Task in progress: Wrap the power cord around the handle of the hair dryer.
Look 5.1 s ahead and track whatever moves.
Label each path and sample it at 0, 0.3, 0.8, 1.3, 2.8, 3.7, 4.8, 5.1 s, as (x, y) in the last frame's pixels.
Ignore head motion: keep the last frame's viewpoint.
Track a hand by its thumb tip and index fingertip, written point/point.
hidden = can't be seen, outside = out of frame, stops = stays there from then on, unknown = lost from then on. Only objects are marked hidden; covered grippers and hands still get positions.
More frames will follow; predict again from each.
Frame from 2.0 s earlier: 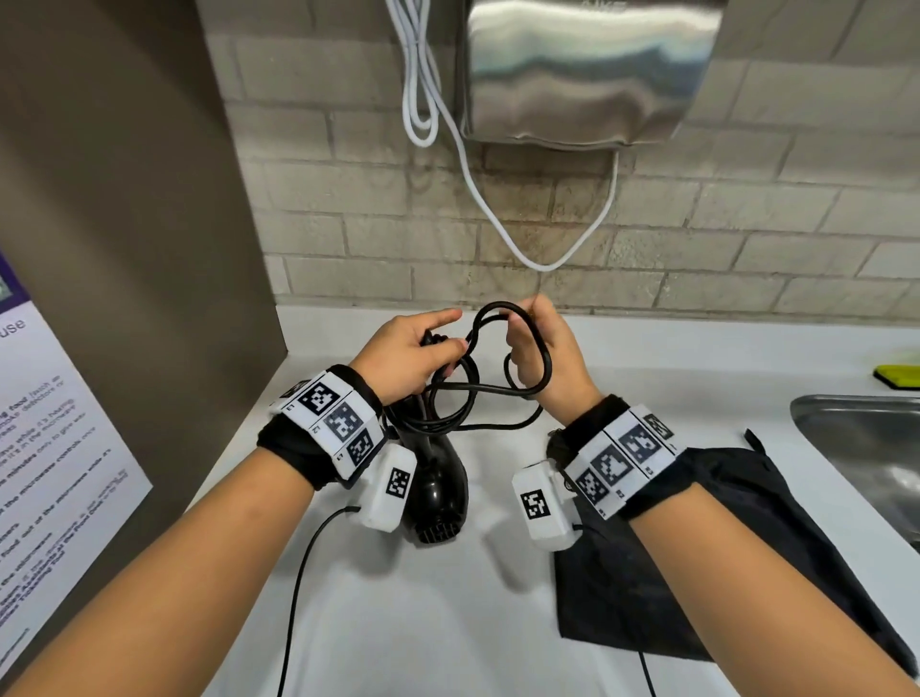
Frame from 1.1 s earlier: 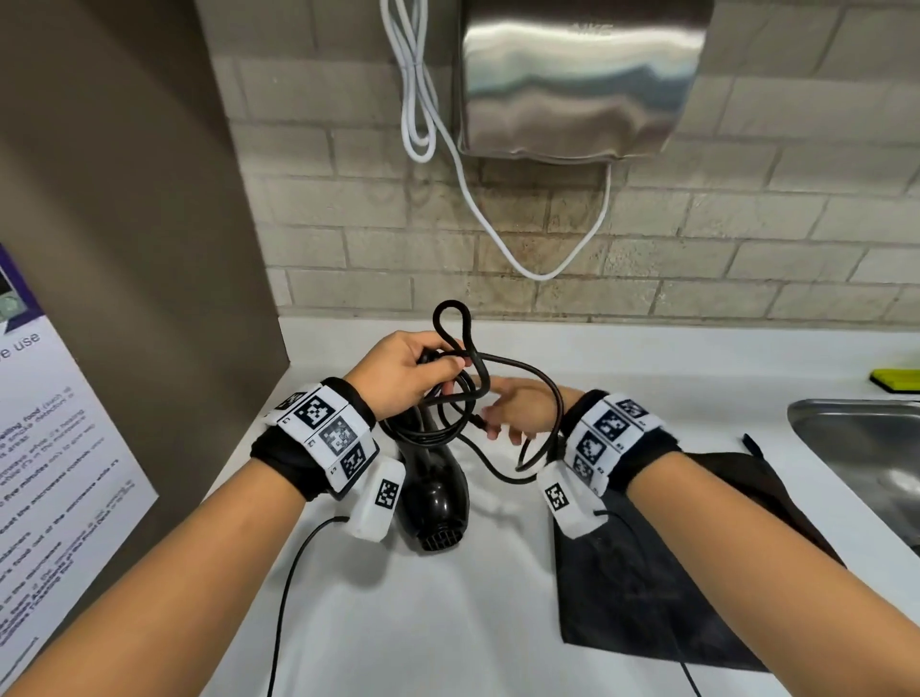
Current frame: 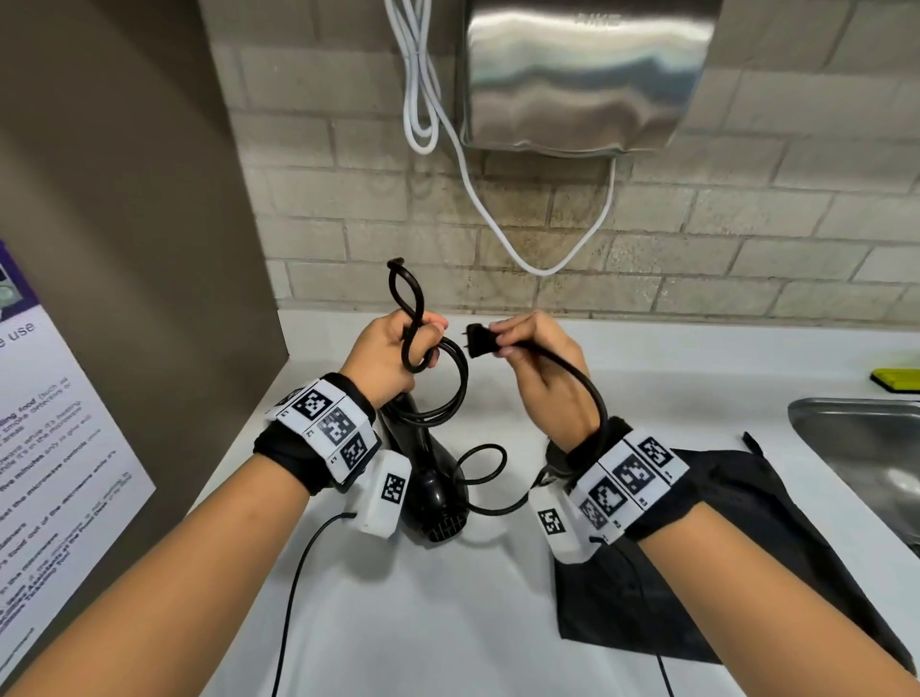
left hand: (435, 328)/(447, 329) (441, 319)/(452, 326) (477, 343)/(473, 367) (449, 337)/(464, 346) (434, 350)/(447, 371) (432, 330)/(450, 342) (436, 325)/(435, 353) (431, 324)/(435, 349)
right hand: (508, 340)/(498, 342) (470, 378)/(463, 382) (461, 367)/(449, 320) (483, 390)/(477, 396) (571, 349)/(565, 350) (494, 331)/(482, 344) (491, 305)/(491, 332) (507, 297)/(489, 333)

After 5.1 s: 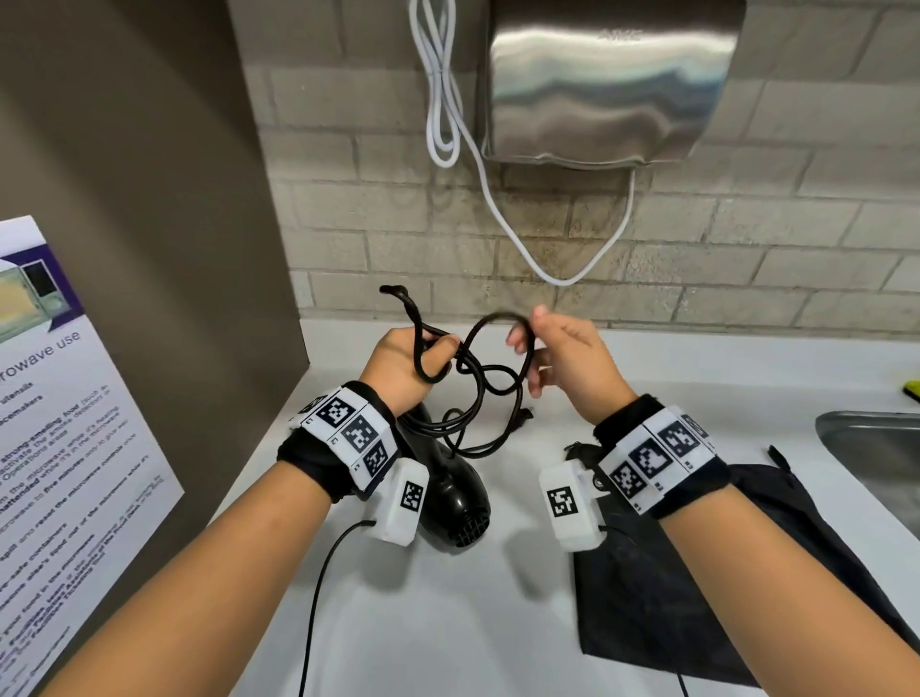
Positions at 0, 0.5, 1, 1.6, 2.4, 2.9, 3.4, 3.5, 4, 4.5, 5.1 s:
black power cord: (473, 377) (471, 376) (484, 351) (462, 384) (487, 361) (481, 371) (465, 373) (462, 372) (471, 390) (469, 392) (469, 360)
left hand: (453, 334)/(457, 359) (465, 335)/(473, 342) (432, 340)/(444, 343) (449, 341)/(463, 347) (445, 329)/(450, 348) (437, 324)/(445, 353) (438, 326)/(444, 358) (437, 325)/(442, 359) (421, 325)/(430, 352) (429, 321)/(438, 355) (450, 322)/(456, 362)
right hand: (529, 307)/(511, 343) (519, 328)/(512, 351) (671, 260)/(654, 260) (478, 354)/(456, 330) (560, 285)/(542, 296) (530, 327)/(526, 306) (461, 386)/(471, 365) (464, 369)/(471, 371) (518, 345)/(538, 385) (519, 379)/(505, 366) (462, 374)/(473, 376)

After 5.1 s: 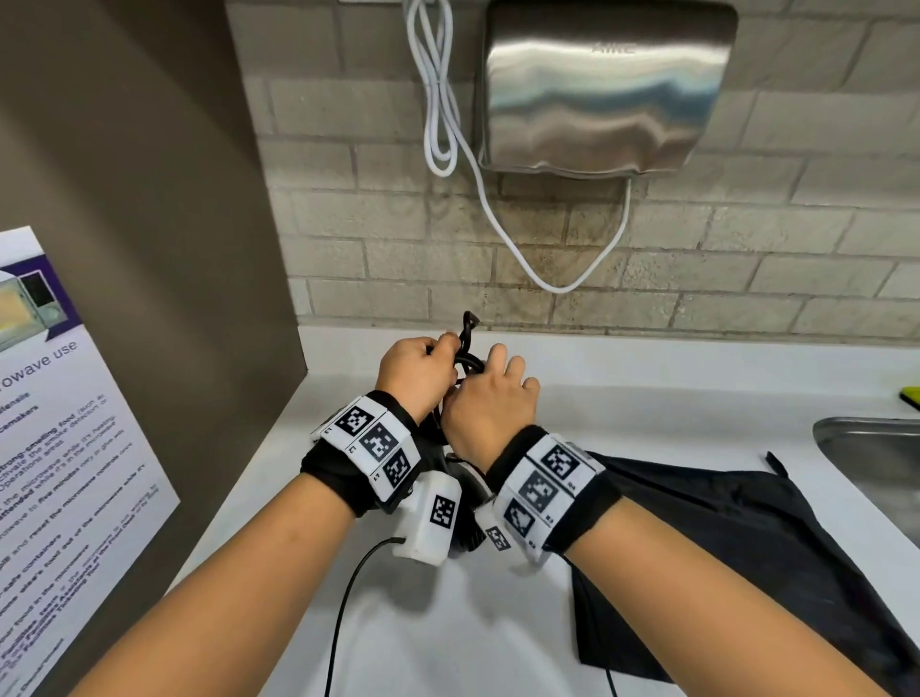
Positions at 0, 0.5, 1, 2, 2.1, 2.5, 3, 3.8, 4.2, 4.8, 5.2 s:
black power cord: (466, 368) (465, 388) (476, 405) (476, 412) (484, 407) (472, 411) (480, 406) (481, 394) (483, 401) (484, 400) (496, 399)
left hand: (447, 330)/(453, 370) (435, 317)/(448, 356) (456, 327)/(463, 357) (458, 347)/(462, 354) (458, 349)/(464, 357) (448, 349)/(454, 358) (436, 345)/(441, 361) (456, 352)/(456, 366) (423, 340)/(432, 347) (460, 366)/(466, 367) (486, 374)/(491, 380)
right hand: (459, 382)/(470, 384) (465, 390)/(461, 398) (498, 356)/(485, 281) (465, 391)/(467, 396) (517, 338)/(503, 338) (490, 398)/(467, 415) (497, 401)/(506, 407) (499, 373)/(504, 367) (520, 398)/(517, 423) (497, 334)/(508, 344) (490, 320)/(497, 312)

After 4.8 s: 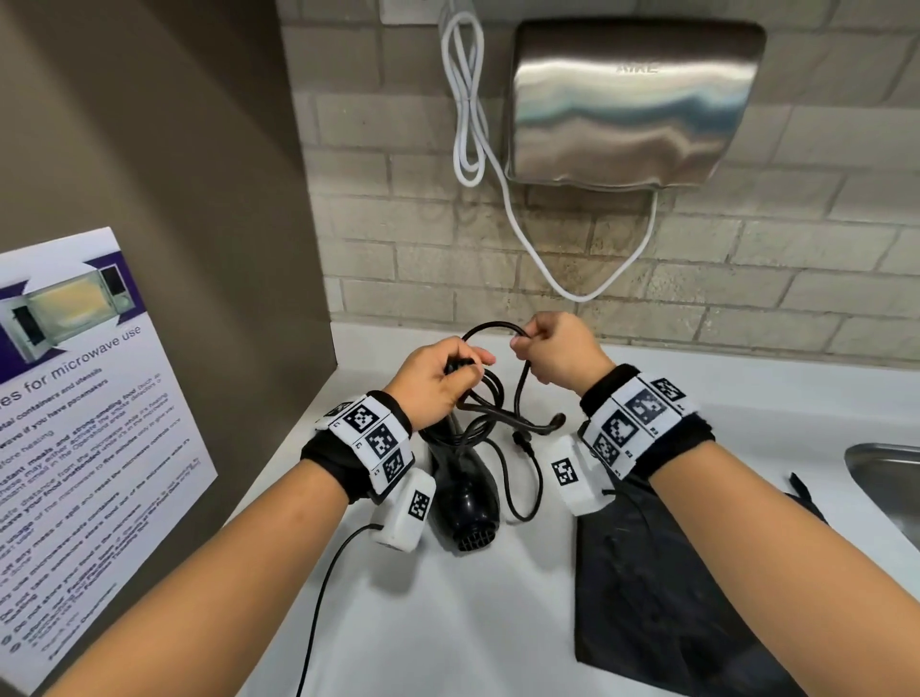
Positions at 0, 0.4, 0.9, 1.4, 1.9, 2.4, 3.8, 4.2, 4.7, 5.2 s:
black power cord: (496, 400) (506, 399) (497, 391) (508, 384) (502, 389) (501, 393) (514, 362) (527, 363) (531, 363) (515, 399)
left hand: (475, 366)/(480, 367) (499, 375)/(502, 381) (475, 363)/(478, 371) (512, 385)/(515, 393) (494, 366)/(499, 372) (512, 375)/(512, 370) (505, 359)/(508, 347) (508, 370)/(544, 350) (506, 379)/(531, 358) (509, 369)/(517, 362)
right hand: (512, 338)/(522, 348) (505, 324)/(512, 317) (525, 339)/(512, 333) (557, 275)/(555, 273) (526, 354)/(523, 353) (507, 348)/(503, 323) (539, 318)/(530, 316) (580, 232)/(583, 231) (581, 286)/(590, 281) (518, 388)/(486, 359)

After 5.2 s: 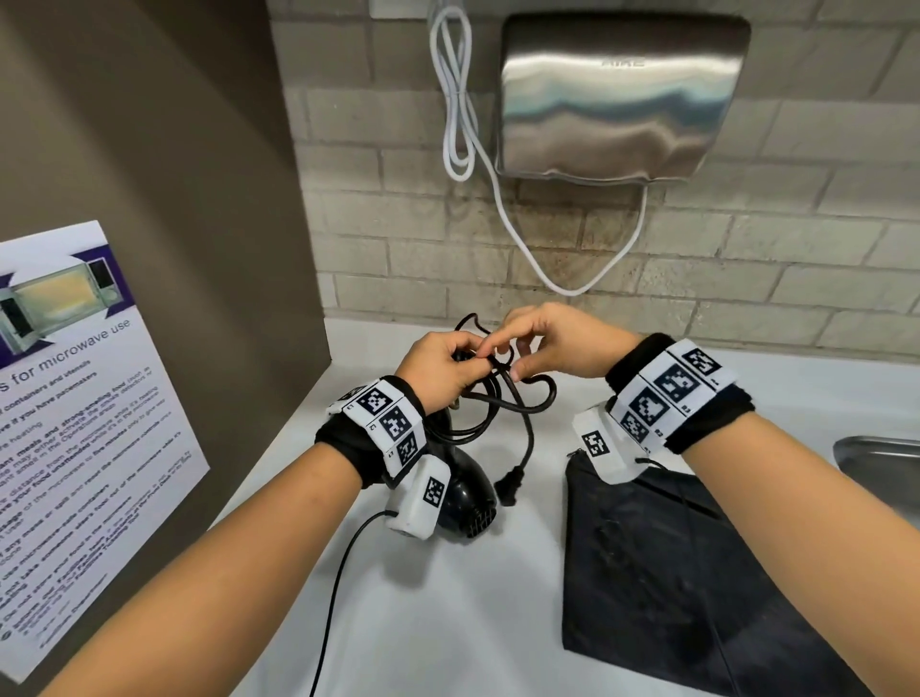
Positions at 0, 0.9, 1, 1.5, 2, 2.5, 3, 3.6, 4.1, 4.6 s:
black power cord: (502, 391) (483, 395) (484, 394) (473, 387) (471, 401) (468, 398) (480, 397) (475, 401) (470, 405) (468, 407)
left hand: (496, 362)/(504, 354) (467, 365)/(476, 365) (466, 362)/(474, 366) (454, 354)/(461, 355) (446, 352)/(454, 356) (442, 363)/(453, 361) (455, 352)/(461, 359) (461, 341)/(464, 349) (484, 375)/(479, 362) (472, 379)/(466, 369)
right hand: (505, 380)/(473, 351) (559, 305)/(559, 308) (531, 322)/(534, 321) (506, 307)/(474, 317) (496, 408)/(478, 405) (489, 362)/(479, 365) (564, 348)/(559, 348) (472, 404)/(475, 368) (464, 400)/(462, 398) (487, 352)/(500, 376)

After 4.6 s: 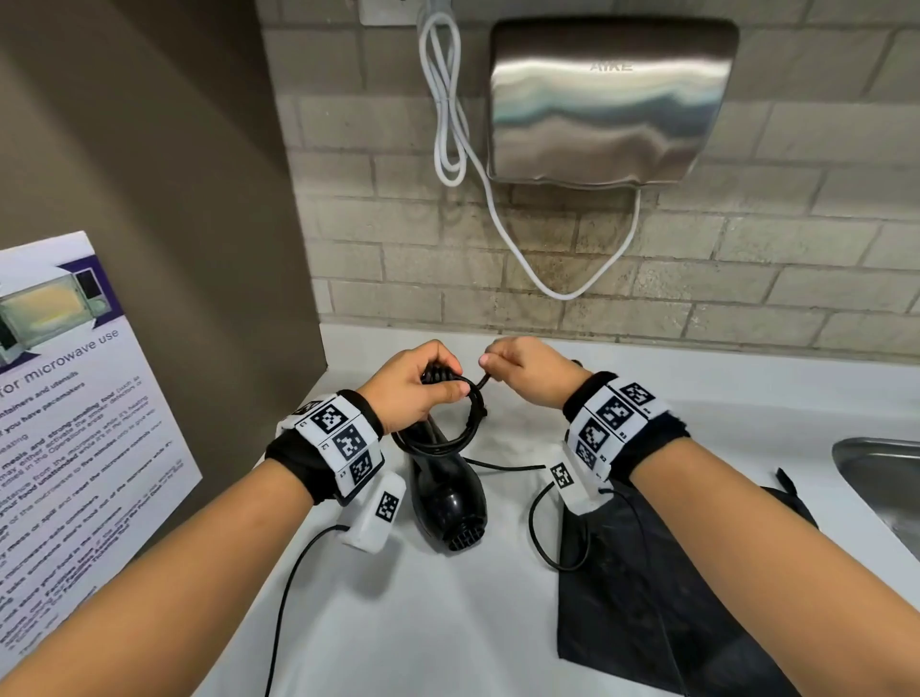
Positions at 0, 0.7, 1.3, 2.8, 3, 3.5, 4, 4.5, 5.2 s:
black hair dryer: (444, 486) (445, 486) (448, 487) (449, 488) (448, 485) (454, 488) (462, 499) (452, 481) (459, 486)
black power cord: (460, 414) (457, 411) (473, 400) (461, 415) (461, 409) (484, 410) (507, 443) (464, 404) (474, 405)
left hand: (464, 385)/(457, 376) (455, 369)/(456, 370) (476, 360)/(487, 358) (469, 365)/(470, 369) (466, 367)/(471, 350) (493, 375)/(496, 378) (529, 424)/(536, 414) (465, 338)/(465, 349) (494, 352)/(494, 363)
right hand: (478, 358)/(492, 382) (483, 383)/(479, 403) (497, 337)/(496, 366) (477, 453)/(479, 453) (496, 374)/(486, 388) (530, 331)/(513, 388) (493, 371)/(503, 372) (508, 388)/(493, 393) (482, 388)/(496, 366)

